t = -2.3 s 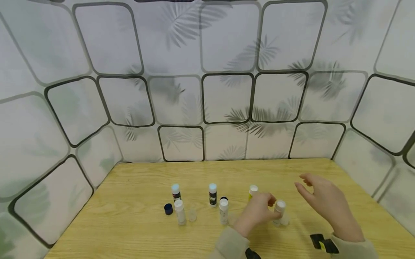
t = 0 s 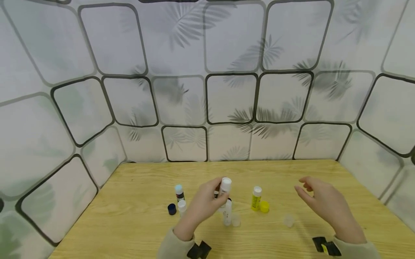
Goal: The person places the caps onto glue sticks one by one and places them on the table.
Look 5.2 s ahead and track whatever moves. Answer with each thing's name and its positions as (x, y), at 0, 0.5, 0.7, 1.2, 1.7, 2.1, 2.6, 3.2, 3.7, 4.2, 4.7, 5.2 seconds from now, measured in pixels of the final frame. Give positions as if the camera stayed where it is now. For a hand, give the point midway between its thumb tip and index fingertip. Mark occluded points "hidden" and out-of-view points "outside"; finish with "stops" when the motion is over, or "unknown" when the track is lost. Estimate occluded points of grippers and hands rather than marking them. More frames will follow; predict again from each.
white glue stick: (224, 190) (217, 185) (215, 183) (216, 182) (216, 183) (216, 183) (215, 182) (215, 182) (216, 183) (220, 184) (221, 187) (222, 188)
translucent glue stick cap: (289, 221) (289, 221) (289, 221) (285, 218) (286, 218) (287, 218) (283, 213) (257, 198) (240, 186) (238, 182) stops
left hand: (230, 188) (221, 183) (219, 181) (219, 181) (219, 182) (219, 182) (218, 182) (219, 183) (220, 184) (223, 185) (224, 187) (225, 190)
right hand: (295, 185) (285, 196) (282, 203) (283, 215) (283, 219) (286, 219) (282, 214) (255, 199) (236, 187) stops

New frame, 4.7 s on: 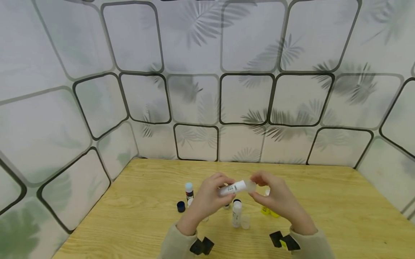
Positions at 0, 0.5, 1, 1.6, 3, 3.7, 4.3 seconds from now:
white glue stick: (233, 189) (234, 190) (234, 191) (234, 192) (238, 188) (247, 190) (245, 188)
translucent glue stick cap: (250, 186) (251, 186) (250, 188) (248, 189) (249, 183) (256, 179) (253, 176)
left hand: (236, 189) (237, 192) (238, 192) (239, 193) (241, 190) (248, 194) (247, 191)
right hand: (249, 187) (251, 188) (252, 189) (251, 189) (249, 182) (256, 175) (250, 177)

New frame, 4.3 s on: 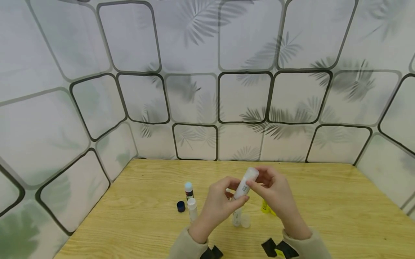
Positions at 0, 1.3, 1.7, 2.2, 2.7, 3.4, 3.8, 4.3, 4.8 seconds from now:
white glue stick: (244, 186) (295, 174) (299, 176) (303, 182) (302, 188) stops
translucent glue stick cap: (252, 174) (302, 165) (304, 167) (308, 174) (306, 180) stops
right hand: (249, 175) (298, 164) (302, 166) (305, 172) (304, 178) (304, 179) (304, 178) (308, 172) (307, 169)

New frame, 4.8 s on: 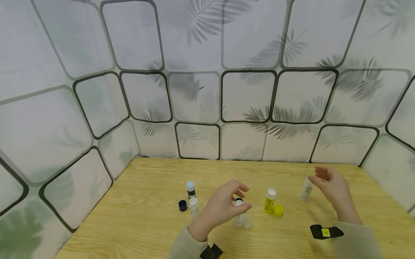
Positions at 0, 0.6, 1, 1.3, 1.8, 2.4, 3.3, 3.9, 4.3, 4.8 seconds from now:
yellow glue stick: (270, 201) (270, 201) (270, 201) (270, 201) (270, 201) (270, 201) (272, 199) (273, 200) (276, 195) (259, 194)
left hand: (251, 198) (250, 196) (254, 191) (266, 191) (277, 187) (276, 189) (273, 199) (274, 199) (278, 193) (260, 191)

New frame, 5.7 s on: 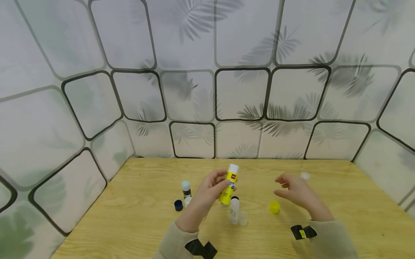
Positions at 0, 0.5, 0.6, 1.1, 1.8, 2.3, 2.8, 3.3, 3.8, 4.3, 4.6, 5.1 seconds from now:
yellow glue stick cap: (275, 207) (275, 207) (274, 206) (273, 207) (273, 208) (274, 199) (281, 185) (269, 175) (261, 179) (250, 182) stops
left hand: (230, 176) (230, 176) (231, 178) (229, 181) (230, 183) (228, 182) (228, 182) (227, 183) (230, 184) stops
right hand: (273, 187) (270, 204) (270, 206) (271, 209) (273, 208) (271, 199) (276, 184) (267, 177) (259, 180) (248, 184) stops

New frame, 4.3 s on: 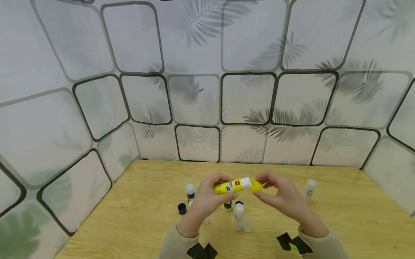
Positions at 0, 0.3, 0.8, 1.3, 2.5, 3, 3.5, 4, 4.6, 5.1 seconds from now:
yellow glue stick: (233, 186) (233, 187) (234, 188) (236, 189) (237, 190) (239, 191) (240, 192) (247, 196) (248, 202) (245, 198)
left hand: (235, 187) (236, 188) (236, 190) (237, 190) (239, 190) (240, 193) (242, 193) (252, 195) (251, 200) (247, 196)

